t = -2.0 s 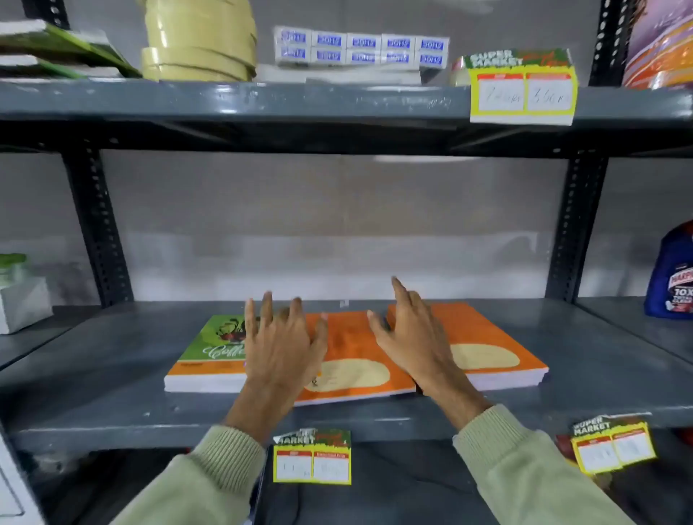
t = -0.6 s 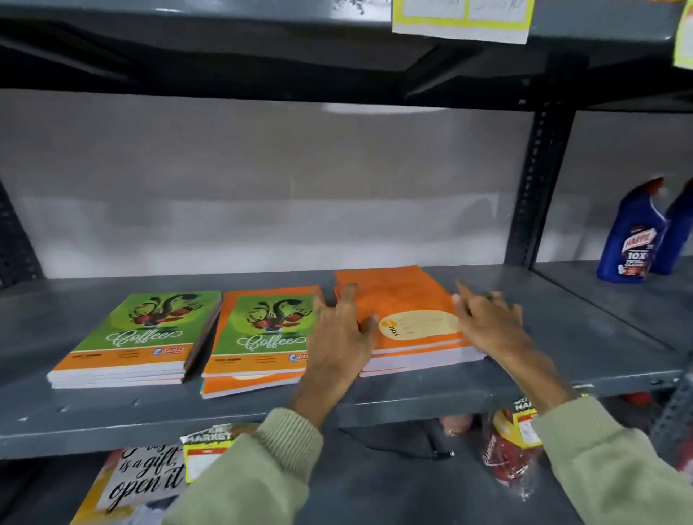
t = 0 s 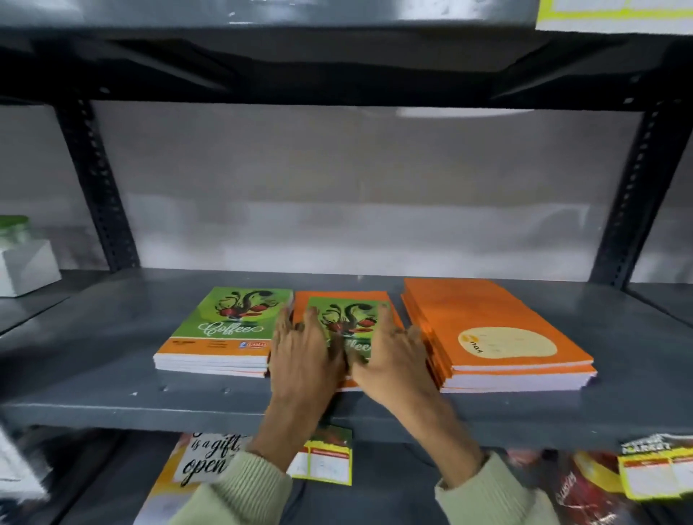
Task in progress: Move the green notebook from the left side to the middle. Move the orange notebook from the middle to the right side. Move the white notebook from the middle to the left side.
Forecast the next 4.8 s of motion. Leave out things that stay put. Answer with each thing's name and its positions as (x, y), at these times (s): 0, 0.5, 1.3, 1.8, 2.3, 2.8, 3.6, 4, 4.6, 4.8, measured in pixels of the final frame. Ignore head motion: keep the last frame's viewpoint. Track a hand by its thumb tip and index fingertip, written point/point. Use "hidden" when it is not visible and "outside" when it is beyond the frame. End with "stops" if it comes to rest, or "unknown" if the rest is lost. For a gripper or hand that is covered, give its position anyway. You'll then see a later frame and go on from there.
green Coffee notebook: (346, 328) (263, 283) (229, 316) (229, 316) (229, 316) (229, 316) hidden hidden hidden hidden
orange notebook: (344, 298) (344, 298) (349, 337) (470, 297) (499, 318) stops
white notebook with snowboarder cover: hidden hidden hidden (330, 344) (330, 344) (347, 330) (213, 310) (215, 310) (219, 312) (221, 313)
left hand: (340, 333)/(314, 309) (227, 298)/(209, 256) (323, 337)/(296, 290) (422, 294)/(385, 242) (376, 305)/(337, 265) (329, 335)/(318, 297) (176, 304)/(170, 277) (174, 351)/(174, 316) (172, 350)/(172, 324) (172, 349)/(172, 323)
right hand: (347, 343)/(381, 303) (282, 286)/(305, 262) (358, 329)/(387, 287) (532, 285)/(519, 244) (425, 280)/(434, 243) (365, 344)/(388, 310) (244, 297)/(253, 283) (242, 354)/(244, 320) (242, 354)/(244, 326) (247, 355)/(247, 330)

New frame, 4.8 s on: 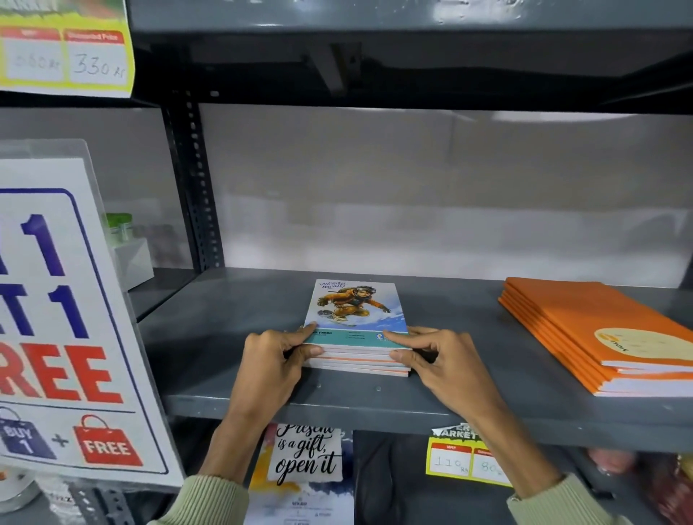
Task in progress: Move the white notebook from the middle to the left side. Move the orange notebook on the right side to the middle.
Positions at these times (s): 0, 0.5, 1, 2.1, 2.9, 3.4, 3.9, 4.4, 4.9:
orange notebook: (604, 322) (604, 322) (604, 322) (604, 322) (604, 322) (580, 320) (584, 319) (589, 319) (602, 324)
left hand: (316, 347)/(310, 321) (322, 350)/(312, 316) (322, 354)/(312, 319) (321, 351)/(316, 328) (546, 320)/(502, 284) (655, 361)/(598, 327) (672, 379)/(615, 334) (637, 370)/(603, 337) (617, 376)/(608, 352)
right hand: (395, 354)/(388, 329) (396, 361)/(392, 329) (394, 362)/(391, 331) (399, 357)/(394, 342) (582, 314)/(583, 277) outside outside outside outside

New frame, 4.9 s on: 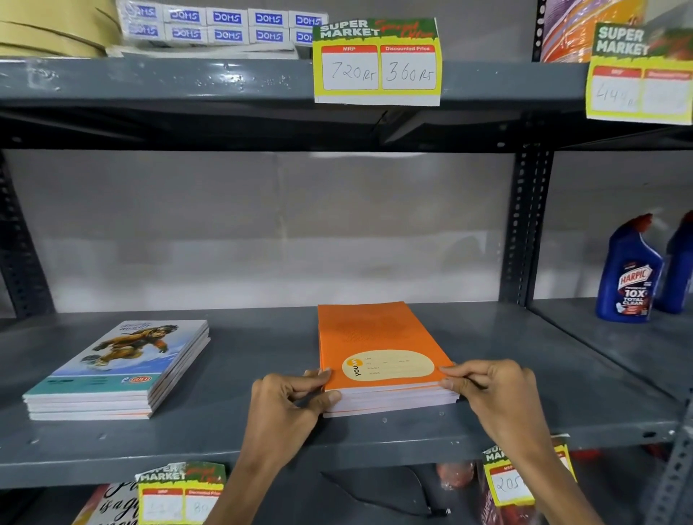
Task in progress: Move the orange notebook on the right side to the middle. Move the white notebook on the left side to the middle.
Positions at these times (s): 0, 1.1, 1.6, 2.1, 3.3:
orange notebook: (378, 343) (382, 344) (386, 346) (380, 343) (278, 347)
left hand: (336, 396)/(331, 372) (324, 332)/(331, 338) unknown
right hand: (442, 385)/(439, 373) (426, 331)/(409, 345) (427, 322)/(417, 336) (420, 328)/(405, 341) (151, 350)/(177, 336)

